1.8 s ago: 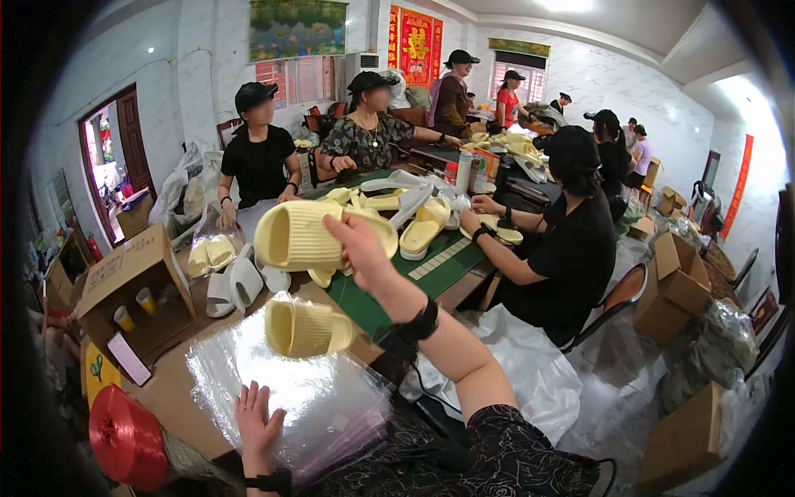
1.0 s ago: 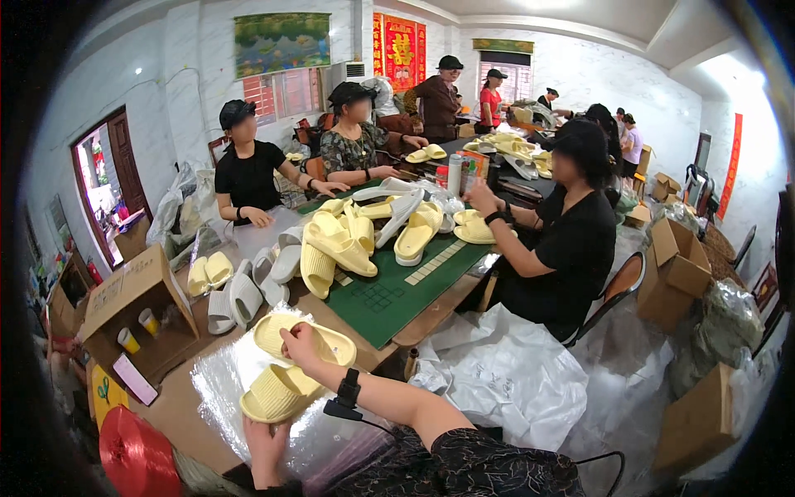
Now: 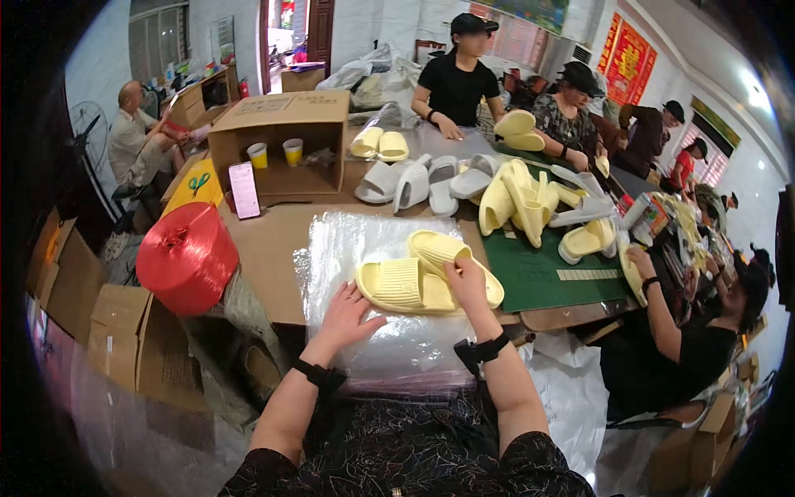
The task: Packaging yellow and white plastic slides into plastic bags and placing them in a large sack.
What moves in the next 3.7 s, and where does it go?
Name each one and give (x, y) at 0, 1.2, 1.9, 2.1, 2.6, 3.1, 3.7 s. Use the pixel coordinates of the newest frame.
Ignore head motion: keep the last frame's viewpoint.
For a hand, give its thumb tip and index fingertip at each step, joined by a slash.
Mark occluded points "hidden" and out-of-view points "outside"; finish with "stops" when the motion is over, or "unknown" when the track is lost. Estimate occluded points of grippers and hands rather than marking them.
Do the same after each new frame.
pair of yellow slides: (429, 276) (397, 309) (399, 286) (400, 284) (431, 280) (499, 319) (479, 347)
clear plastic bag: (388, 298) (388, 298) (388, 298) (388, 298) (384, 294) (390, 274) (381, 278)
left hand: (383, 319)/(379, 295) (372, 310)/(373, 290) (378, 324)/(376, 297) (380, 320)/(376, 295) (390, 326)/(375, 287) (387, 322)/(386, 296) (390, 331)/(388, 315)
right hand: (445, 264)/(451, 269) (409, 343)/(395, 305) (401, 290)/(410, 267) (404, 277)/(412, 263) (442, 273)/(447, 267) (510, 315)/(513, 299) (492, 345)/(491, 326)

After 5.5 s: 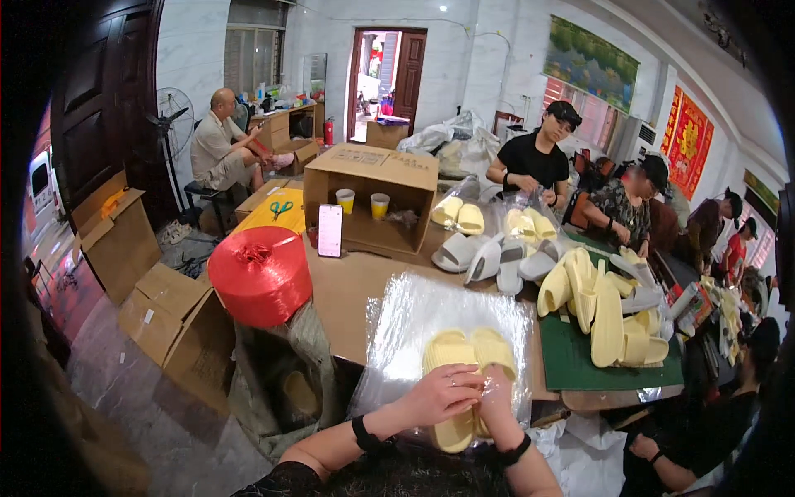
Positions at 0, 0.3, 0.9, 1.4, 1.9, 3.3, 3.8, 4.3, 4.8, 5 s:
pair of yellow slides: (466, 373) (446, 327) (452, 333) stops
left hand: (472, 403)/(479, 394) (453, 394)/(458, 389) (394, 364)/(390, 342) (400, 372)/(397, 344) (389, 375)/(400, 369) (403, 356)/(402, 339) (431, 379)/(430, 347) (397, 398)/(396, 380) (409, 379)/(396, 374) (414, 386)/(399, 371)
right hand: (476, 385)/(480, 381) (444, 328)/(450, 324) (461, 398)/(467, 384) (514, 395)/(523, 375) (525, 400)/(521, 386) (517, 373)/(520, 386) (521, 375)/(521, 372) (541, 387)/(529, 389) (525, 388)/(516, 390) (523, 387)/(515, 389)

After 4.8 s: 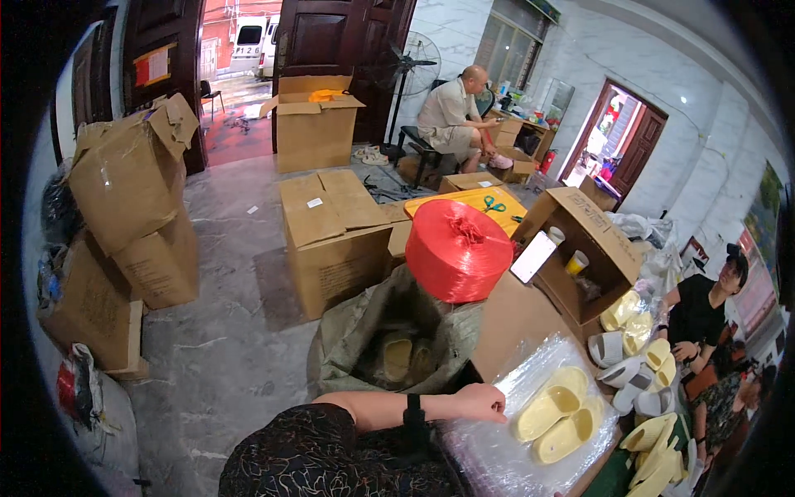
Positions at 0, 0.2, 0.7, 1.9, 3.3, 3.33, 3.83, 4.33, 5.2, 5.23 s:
pair of yellow slides: (559, 416) (559, 416) (559, 416) (559, 416) (513, 392) (491, 377) (390, 338) hidden hidden hidden
clear plastic bag: (553, 419) (553, 419) (553, 419) (559, 417) (519, 391) (497, 377) (388, 342) hidden hidden hidden
left hand: (504, 422)/(496, 411) (502, 430)/(500, 410) (497, 424)/(506, 407) (520, 388)/(515, 378) (457, 399)/(478, 371) (438, 384)/(459, 360) (377, 320)/(378, 325) (410, 342)/(407, 340) (527, 425)/(542, 409) (524, 423)/(538, 408)
right hand: (564, 494)/(554, 491) (563, 493)/(555, 490) (566, 486)/(560, 483) (555, 484)/(566, 485) (523, 475)/(541, 463) (530, 474)/(549, 463) (540, 479)/(549, 475) (536, 475)/(545, 473) (530, 468)/(539, 469) (530, 468)/(538, 468)

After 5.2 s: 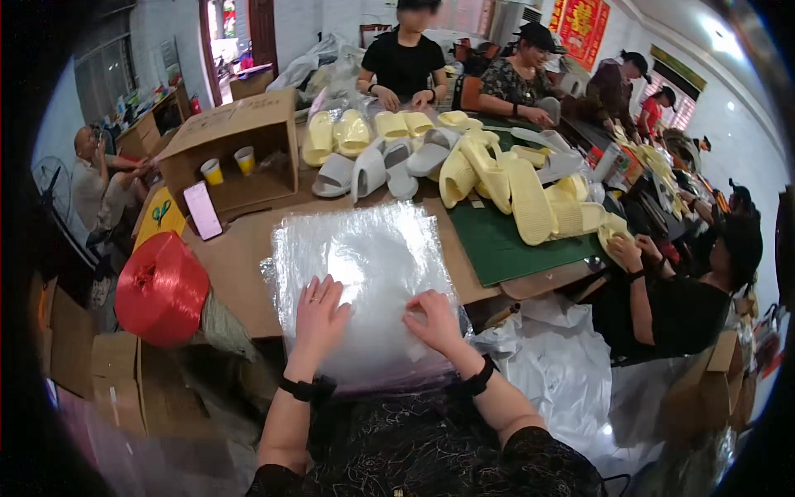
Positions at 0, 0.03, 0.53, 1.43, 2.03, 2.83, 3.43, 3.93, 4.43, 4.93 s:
pair of yellow slides: (547, 207) (547, 207) (548, 208) (492, 159) (377, 270) (377, 282) (362, 280) (438, 271) (489, 289) (486, 299)
clear plastic bag: (366, 293) (366, 293) (366, 293) (366, 293) (366, 293) (366, 293) (366, 293) (352, 280) (353, 273) (357, 273)
left hand: (351, 306)/(343, 283) (350, 308)/(341, 286) (347, 309)/(338, 287) (348, 308)/(338, 287) (360, 308)/(355, 285) (356, 303)/(352, 281) (357, 308)/(347, 282) (333, 288)/(311, 262) (363, 337)/(353, 311) (365, 333)/(360, 310)
right hand: (409, 316)/(415, 307) (408, 317)/(414, 307) (537, 228)/(540, 226) (541, 169)/(543, 160) (450, 212)/(443, 206) (371, 279)/(407, 257) (348, 279)/(373, 281) (445, 266)/(452, 276) (497, 295)/(494, 285) (499, 305)/(497, 297)

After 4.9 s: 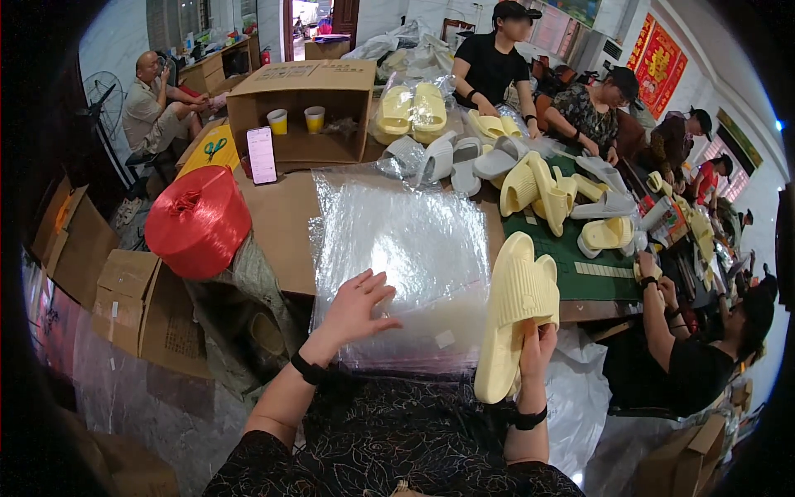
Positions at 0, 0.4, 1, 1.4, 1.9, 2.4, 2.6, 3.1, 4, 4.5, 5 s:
pair of yellow slides: (518, 311) (514, 312) (455, 331) (453, 326) (422, 277) (411, 242) (410, 245) (410, 245) (415, 250) (413, 257) (431, 230)
clear plastic bag: (400, 255) (400, 256) (401, 255) (400, 262) (411, 269) (406, 265) (406, 271) (407, 272) (412, 253) (410, 254) (425, 229)
left hand: (395, 314)/(395, 290) (389, 299)/(395, 286) (388, 286)/(395, 274) (407, 315)/(422, 297) (411, 336)/(436, 318) (358, 336)/(375, 309) (324, 294)/(327, 290) (347, 312)/(346, 314) (348, 288)/(339, 298) (361, 277)/(366, 266) (385, 289)/(391, 272)
right hand: (529, 320)/(529, 312) (525, 321)/(524, 316) (460, 349)/(470, 343) (449, 334)/(461, 336) (424, 282)/(434, 281) (397, 254)/(413, 240) (411, 353)/(409, 325) (482, 301)/(481, 303) (481, 283)/(486, 291) (465, 285)/(469, 277) (449, 288)/(465, 266)

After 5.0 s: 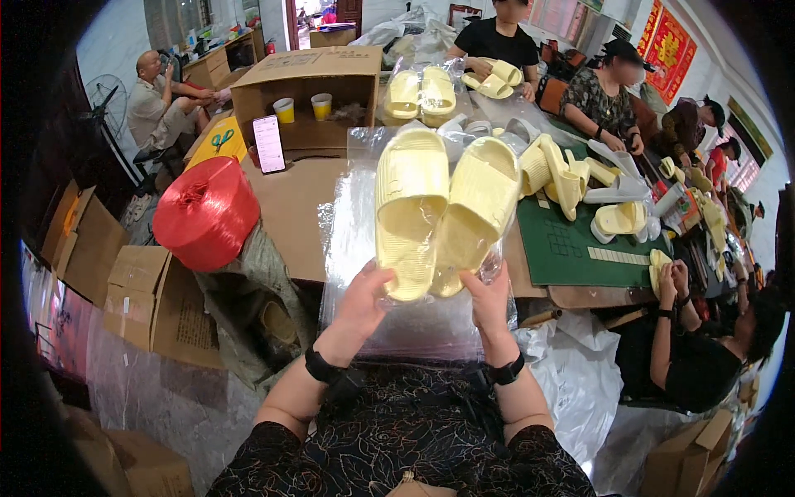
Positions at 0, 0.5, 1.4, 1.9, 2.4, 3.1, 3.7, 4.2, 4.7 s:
pair of yellow slides: (441, 214) (343, 233) (260, 315) (265, 310) (247, 317) (247, 323) (247, 331) stops
clear plastic bag: (435, 214) (349, 231) (263, 317) (271, 313) (255, 319) (252, 324) (249, 331) stops
left hand: (394, 275)/(401, 257) (304, 313)/(303, 285) (245, 294)/(254, 292) (276, 339)/(274, 337) (263, 309)/(269, 309) (282, 277)/(273, 272) (407, 284)/(405, 252) (409, 285)/(408, 252) (399, 287)/(397, 256)
right hand: (460, 273)/(476, 251) (432, 316)/(443, 263) (441, 302)/(455, 265) (449, 302)/(464, 266) (448, 303)/(464, 268) (440, 301)/(463, 267) (435, 304)/(456, 268) unknown

